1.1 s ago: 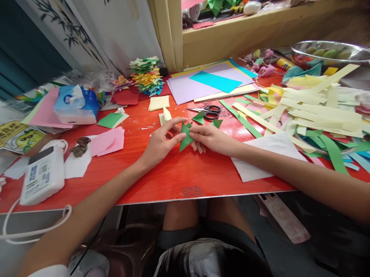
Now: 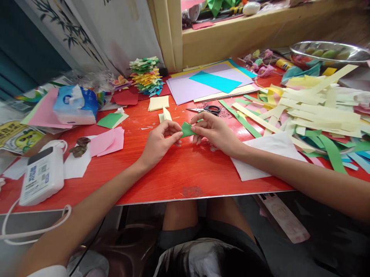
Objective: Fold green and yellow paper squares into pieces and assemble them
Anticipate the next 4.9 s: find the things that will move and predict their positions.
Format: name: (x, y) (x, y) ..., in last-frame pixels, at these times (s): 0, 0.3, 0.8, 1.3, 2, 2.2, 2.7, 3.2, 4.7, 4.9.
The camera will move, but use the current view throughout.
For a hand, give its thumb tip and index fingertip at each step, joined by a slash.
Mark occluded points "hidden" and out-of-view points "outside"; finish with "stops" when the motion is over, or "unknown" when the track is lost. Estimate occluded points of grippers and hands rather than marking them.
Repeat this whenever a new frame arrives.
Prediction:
green folded paper piece: (187, 130) (186, 131) (186, 131) (187, 132) (186, 138) (184, 138) (183, 133) (185, 133) (182, 132) (182, 131)
left hand: (183, 133)/(181, 130) (183, 135)/(181, 130) (180, 132)/(183, 130) (181, 133)/(185, 131) (186, 138)/(184, 134) (185, 138)/(183, 131) (182, 135)/(183, 127) (186, 138)/(188, 128) (184, 134)/(187, 127) (184, 132)/(185, 127)
right hand: (193, 128)/(192, 125) (192, 129)/(192, 126) (191, 127)/(187, 127) (192, 129)/(187, 128) (191, 135)/(186, 135) (190, 135)/(185, 132) (188, 132)/(186, 130) (189, 130)/(188, 135) (190, 128)/(187, 134) (186, 133)/(184, 135)

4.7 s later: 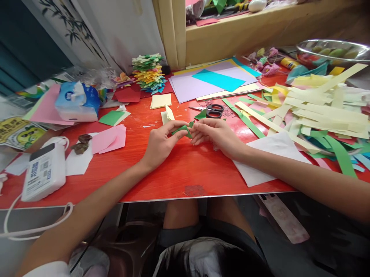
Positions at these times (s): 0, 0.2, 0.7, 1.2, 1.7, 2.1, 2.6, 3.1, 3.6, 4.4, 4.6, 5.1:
green folded paper piece: (185, 130) (185, 129) (187, 127) (187, 128) (187, 133) (183, 144) (186, 138) (186, 128) (190, 124) stops
pale yellow paper square: (170, 113) (170, 113) (170, 113) (170, 113) (170, 113) (170, 113) (170, 113) (170, 113) (167, 118) (181, 143) (180, 139) (184, 131)
pale yellow paper square: (164, 117) (164, 117) (164, 117) (164, 117) (164, 117) (164, 117) (164, 117) (164, 117) (165, 122) (178, 146) (178, 141) (181, 132)
left hand: (188, 132)/(190, 125) (188, 130)/(189, 125) (189, 131)/(186, 133) (183, 125)/(182, 139) (188, 131)/(185, 136) (188, 137)/(184, 143) (188, 133)/(183, 142) (183, 130)/(190, 121) (165, 118)/(170, 113) (183, 131)/(179, 128) (182, 129)/(180, 128) (179, 128)/(181, 118)
right hand: (193, 126)/(191, 133) (189, 132)/(187, 133) (191, 132)/(192, 142) (193, 130)/(195, 141) (190, 137)/(193, 145) (190, 148)/(193, 156) (187, 142)/(193, 148) (192, 130)/(194, 138) (200, 115)/(208, 133) (187, 130)/(185, 136) (188, 127)/(185, 136) (192, 135)/(187, 122)

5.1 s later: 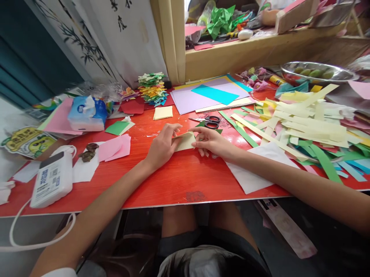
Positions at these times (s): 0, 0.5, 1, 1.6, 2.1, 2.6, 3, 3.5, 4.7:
pale yellow paper square: (185, 142) (185, 137) (194, 128) (186, 135) (183, 147) (188, 143) (192, 147) (197, 149) (196, 148)
pale yellow paper square: (183, 142) (180, 134) (175, 126) (167, 129) stops
left hand: (181, 138)/(182, 129) (177, 134)/(177, 126) (168, 129)/(168, 123) (166, 125)/(166, 117) (179, 133)/(179, 131) (179, 135)/(177, 133) (181, 146)/(186, 144) (186, 149)/(191, 144) (186, 149)/(191, 147)
right hand: (192, 145)/(187, 133) (194, 135)/(194, 134) (201, 128)/(203, 132) (198, 133)/(199, 136) (188, 149)/(188, 150) (198, 130)/(192, 137) (197, 130)/(194, 138) (197, 130)/(194, 137) (196, 134)/(190, 138)

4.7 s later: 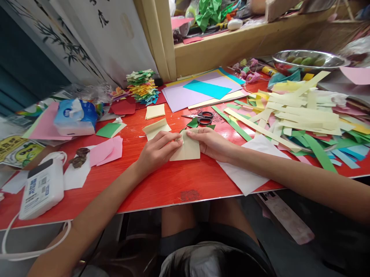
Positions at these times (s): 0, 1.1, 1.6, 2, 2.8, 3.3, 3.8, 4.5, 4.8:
pale yellow paper square: (187, 147) (188, 149) (190, 151) (190, 151) (199, 131) (187, 146) (182, 154) (183, 154) (186, 154)
left hand: (178, 147)/(182, 146) (180, 150)/(182, 147) (182, 151)/(183, 148) (183, 144)/(183, 141) (171, 138)/(169, 132) (180, 141)/(179, 146) (177, 137)/(179, 142) (180, 140)/(182, 143) (179, 140)/(183, 142)
right hand: (187, 132)/(181, 136) (186, 135)/(183, 140) (185, 137)/(186, 140) (185, 138)/(186, 139) (197, 119)/(197, 124) (187, 136)/(183, 133) (185, 145)/(172, 137) (183, 138)/(177, 140) (183, 140)/(181, 147)

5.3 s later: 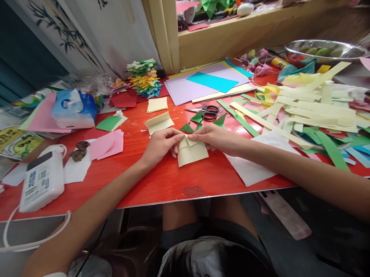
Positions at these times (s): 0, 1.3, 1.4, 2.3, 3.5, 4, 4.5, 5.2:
pale yellow paper square: (192, 151) (187, 118) (185, 120) (185, 126) (187, 126) (184, 135) (183, 130) (187, 139)
left hand: (185, 135)/(187, 138) (188, 142)/(179, 113) (184, 138)/(182, 123) (184, 133)/(180, 134) (184, 134)/(181, 134) (175, 126)/(172, 119) (173, 128)/(172, 124) (179, 140)/(185, 136)
right hand: (186, 137)/(194, 148) (196, 124)/(198, 132) (195, 125)/(197, 131) (186, 135)/(180, 142) (185, 142)/(184, 148) (190, 153)/(191, 161) (190, 126)/(187, 133) (190, 129)/(186, 134)

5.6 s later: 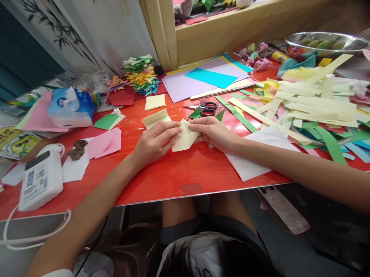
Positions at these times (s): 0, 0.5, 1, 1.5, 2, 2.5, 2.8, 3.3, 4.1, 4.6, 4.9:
pale yellow paper square: (186, 137) (185, 138) (186, 141) (184, 146) (185, 138) (186, 125) (179, 133) (183, 131) (187, 133) (185, 140) (184, 140)
left hand: (175, 138)/(185, 131) (176, 139)/(185, 133) (181, 137)/(184, 135) (183, 135)/(180, 126) (179, 130)/(176, 124) (173, 126)/(172, 118) (169, 122)/(171, 114) (178, 130)/(181, 123) (176, 127)/(180, 123) (181, 130)/(181, 129) (180, 130)/(179, 129)
right hand: (188, 126)/(183, 130) (188, 126)/(183, 129) (186, 131)/(188, 136) (185, 137)/(196, 143) (186, 130)/(191, 136) (188, 123)/(187, 123) (186, 127)/(187, 131) (187, 125)/(188, 132) (192, 123)/(186, 123) (187, 128)/(185, 130) (186, 128)/(184, 128)

